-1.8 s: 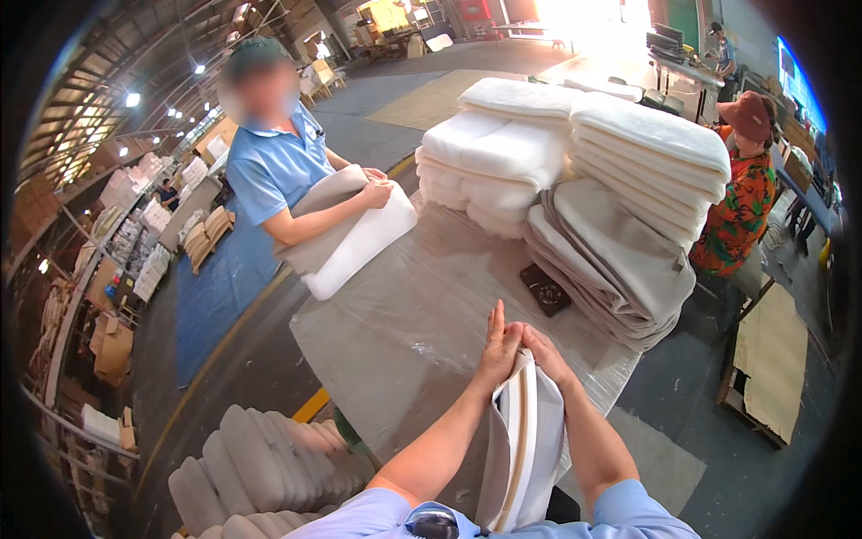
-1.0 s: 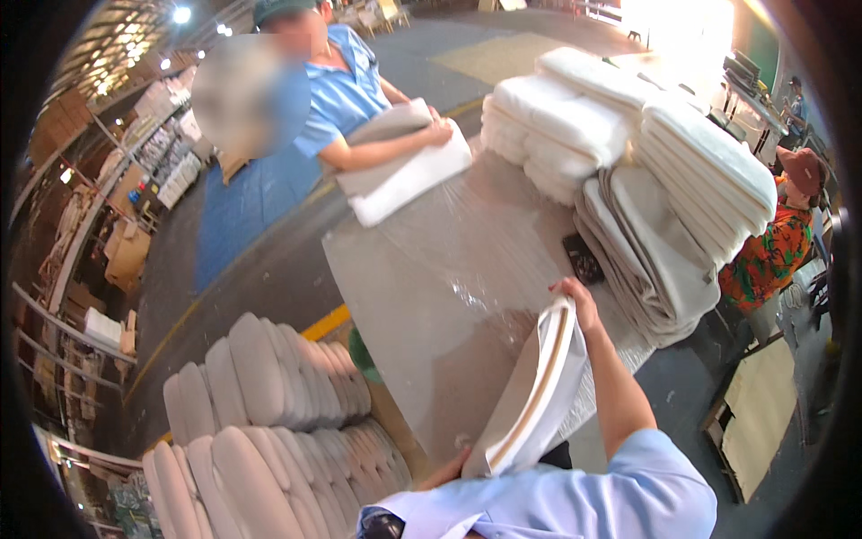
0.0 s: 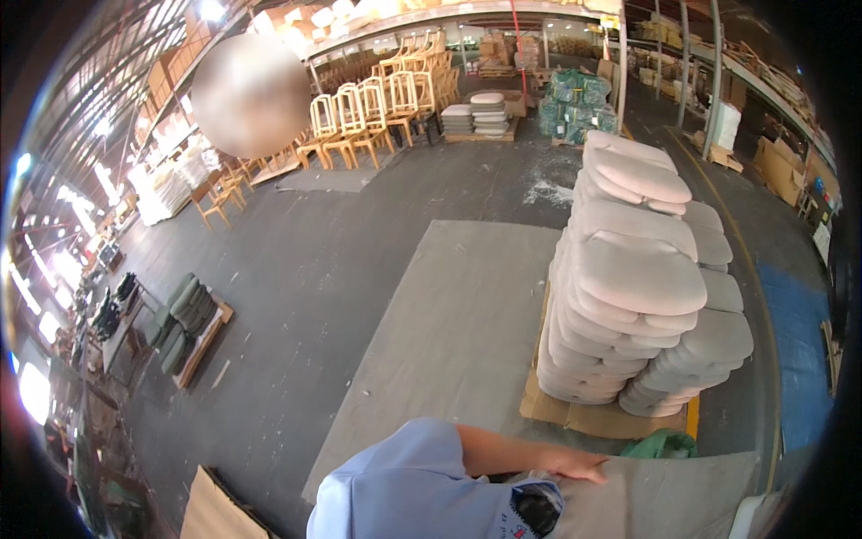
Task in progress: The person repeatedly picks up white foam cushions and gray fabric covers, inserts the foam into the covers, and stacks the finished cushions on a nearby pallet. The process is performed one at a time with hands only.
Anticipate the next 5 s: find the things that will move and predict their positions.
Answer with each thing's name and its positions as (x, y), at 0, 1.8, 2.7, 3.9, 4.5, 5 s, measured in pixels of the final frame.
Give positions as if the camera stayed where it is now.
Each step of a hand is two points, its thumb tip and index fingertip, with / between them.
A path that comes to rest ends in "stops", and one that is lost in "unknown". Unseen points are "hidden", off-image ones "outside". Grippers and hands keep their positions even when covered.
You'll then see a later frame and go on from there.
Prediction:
gray fabric-covered cushion: (593, 509) outside (544, 538) (568, 535) outside outside
left hand: (608, 486)/(612, 467) (577, 538)/(582, 528) (574, 514)/(582, 499) (590, 464)/(582, 464) (628, 511)/(629, 505) (577, 517)/(576, 508)
right hand: (623, 495)/(626, 485) outside outside outside outside outside

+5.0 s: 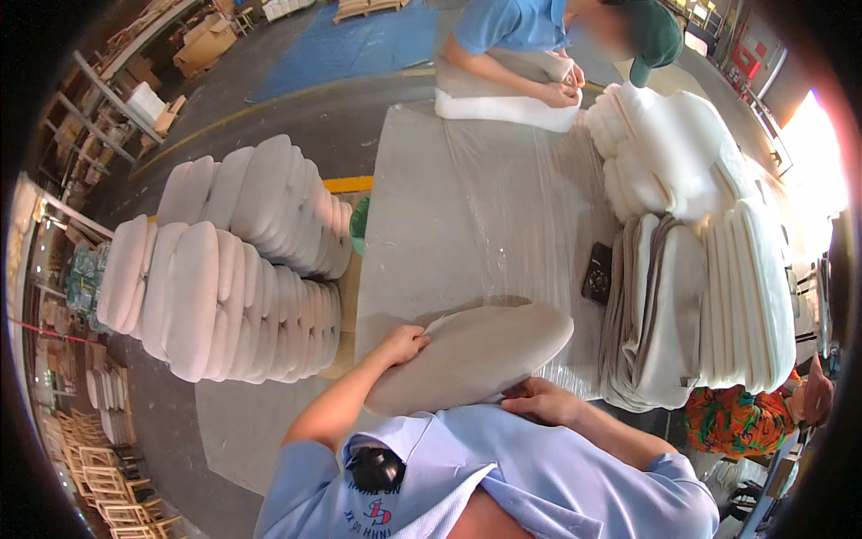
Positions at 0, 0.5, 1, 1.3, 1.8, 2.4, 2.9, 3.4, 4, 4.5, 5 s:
gray fabric-covered cushion: (469, 357) (458, 362) (466, 369) (466, 368) (463, 355) (467, 349) (464, 328) (456, 325) (457, 323) (457, 327) (458, 315)
left hand: (427, 337)/(419, 339) (446, 326)/(440, 326) (425, 326)/(410, 334) (423, 323)/(409, 333) (392, 374)/(398, 369) (371, 355)/(383, 360) (399, 325)/(398, 313) (465, 341)/(458, 304) (448, 332)/(435, 306) (360, 326)/(369, 326) (334, 330)/(353, 331)
right hand: (501, 399)/(496, 390) (471, 313)/(468, 305) (470, 303)/(474, 302) (470, 303)/(476, 302) (516, 348)/(507, 333) (525, 291)/(516, 296) (546, 240)/(525, 260) (493, 335)/(477, 303) (494, 317)/(492, 285) (555, 261)/(528, 281) (564, 235)/(534, 249)

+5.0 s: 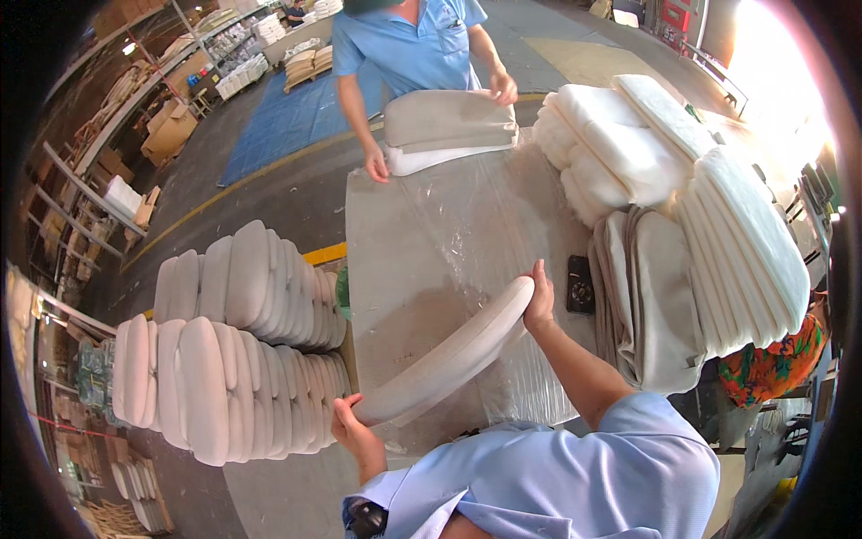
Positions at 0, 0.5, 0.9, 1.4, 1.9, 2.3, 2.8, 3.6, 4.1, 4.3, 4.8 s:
gray fabric-covered cushion: (451, 361) (472, 356) (485, 328) (488, 334) (494, 330) (494, 314) (495, 316) (498, 307) (498, 304) (496, 308) (496, 323)
left hand: (337, 400)/(356, 397) (440, 419)/(416, 386) (488, 374)/(457, 335) (476, 292)/(481, 283) (479, 303)/(484, 295) (476, 307)/(485, 302) (478, 313)/(490, 312) (485, 228)/(507, 244) (501, 248)/(503, 251) (501, 254)/(501, 254) (484, 249)/(486, 244)
right hand: (539, 256)/(514, 278) (530, 254)/(500, 274) (515, 220)/(493, 222) (522, 249)/(502, 244) (518, 273)/(503, 266) (522, 223)/(486, 246) (516, 226)/(485, 249) (552, 221)/(530, 208) (528, 222)/(492, 226) (525, 221)/(489, 229) (525, 226)/(498, 237)

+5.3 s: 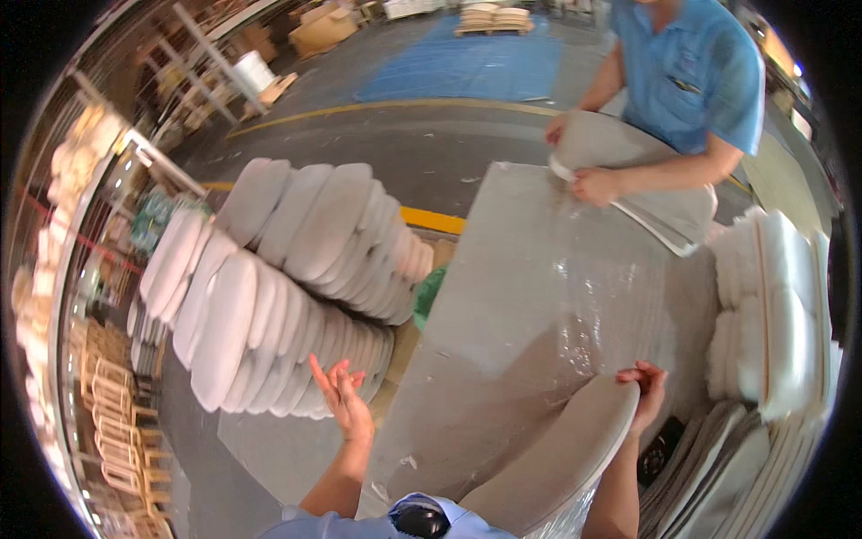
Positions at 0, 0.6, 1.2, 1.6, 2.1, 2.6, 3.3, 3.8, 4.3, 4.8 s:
gray fabric-covered cushion: (566, 458) (572, 459) (559, 449) (546, 466) (475, 498) (484, 484) (479, 469) (487, 462) (487, 455) (489, 476)
left hand: (344, 367)/(320, 354) (587, 412)/(592, 381) (556, 429)/(565, 400) (442, 467)/(476, 466) (353, 435)/(395, 429) (366, 434)/(396, 424) (407, 464)/(392, 432) (428, 421)/(413, 421) (419, 421)/(426, 414) (417, 455)/(433, 441)
right hand: (665, 371)/(638, 362) (664, 369)/(637, 361) (653, 344)/(617, 343) (697, 381)/(661, 371) (641, 468)/(619, 473) (622, 453)/(611, 454) (593, 475)/(618, 447) (565, 466)/(598, 444) (586, 451)/(615, 431) (553, 495)/(541, 486)

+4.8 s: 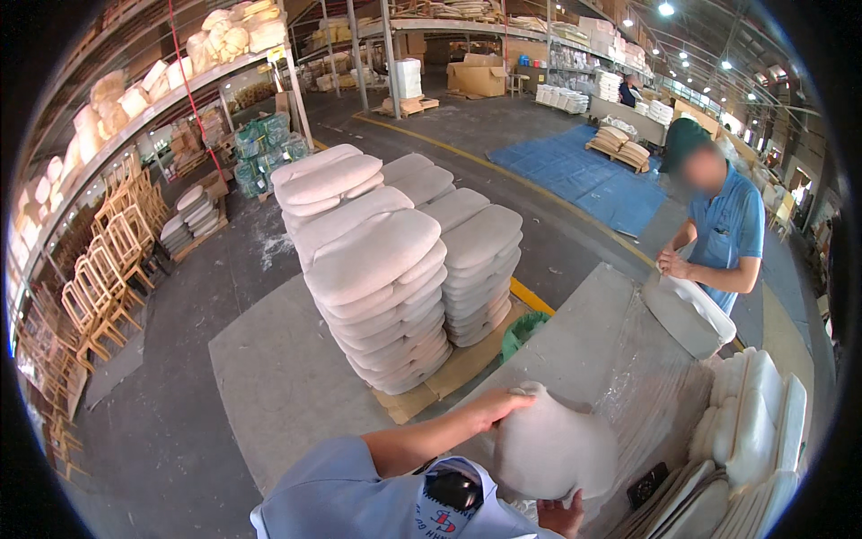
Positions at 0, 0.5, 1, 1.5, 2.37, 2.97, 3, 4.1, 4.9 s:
gray fabric-covered cushion: (555, 447) (542, 315) (387, 170) (388, 214) (385, 198) hidden hidden hidden hidden
left hand: (535, 398)/(537, 400) (498, 356)/(497, 340) (378, 274)/(380, 249) (350, 262)/(351, 252) (384, 227)/(380, 220) (421, 306)/(432, 300) (430, 311)/(442, 306) (543, 447)/(552, 440) (534, 449)/(544, 445)
right hand: (581, 489)/(570, 482) (551, 396)/(562, 377) (451, 195)/(458, 193) (447, 215)/(464, 219) (448, 215)/(469, 218) (499, 440)/(501, 439) (504, 447)/(506, 445) unknown

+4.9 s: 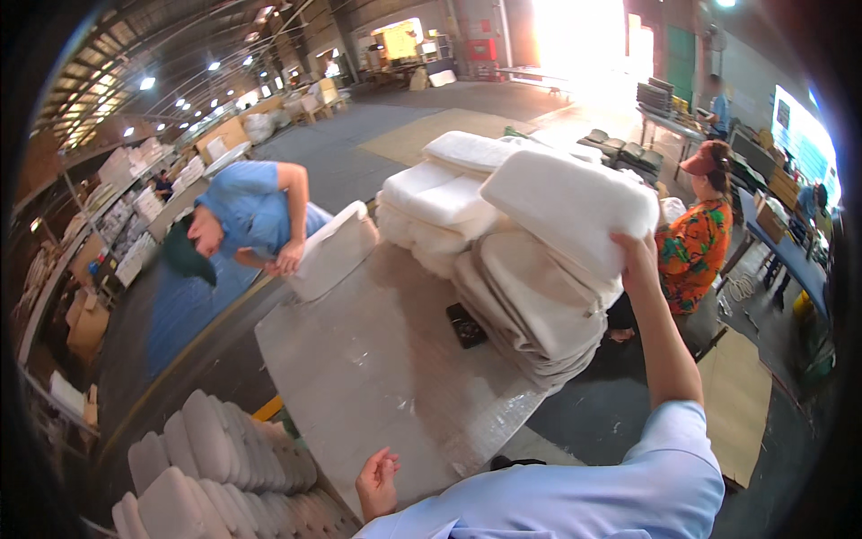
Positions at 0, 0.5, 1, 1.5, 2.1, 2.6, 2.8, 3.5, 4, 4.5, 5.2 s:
white foam cushion: (568, 209) (420, 461) (410, 431) (431, 441) (435, 441) (428, 444) (422, 440) (426, 444) (429, 453) (436, 448) (433, 447)
left hand: (392, 460)/(392, 449) (324, 485)/(342, 483) (324, 493)/(341, 484) (360, 504)/(374, 503) (349, 493)/(365, 494) (326, 460)/(341, 465) (316, 467)/(333, 470) (435, 454)/(406, 417) (449, 466)/(410, 421) (449, 467)/(445, 431) (445, 460)/(434, 429)
right hand: (623, 230)/(629, 211) (489, 451)/(485, 431) (479, 403)/(459, 376) (483, 386)/(486, 377) (488, 362)/(490, 377) (454, 354)/(458, 370) (468, 350)/(469, 370) (457, 395)/(460, 390) (433, 442)/(449, 431) (436, 412)/(444, 409) (441, 381)/(458, 383)

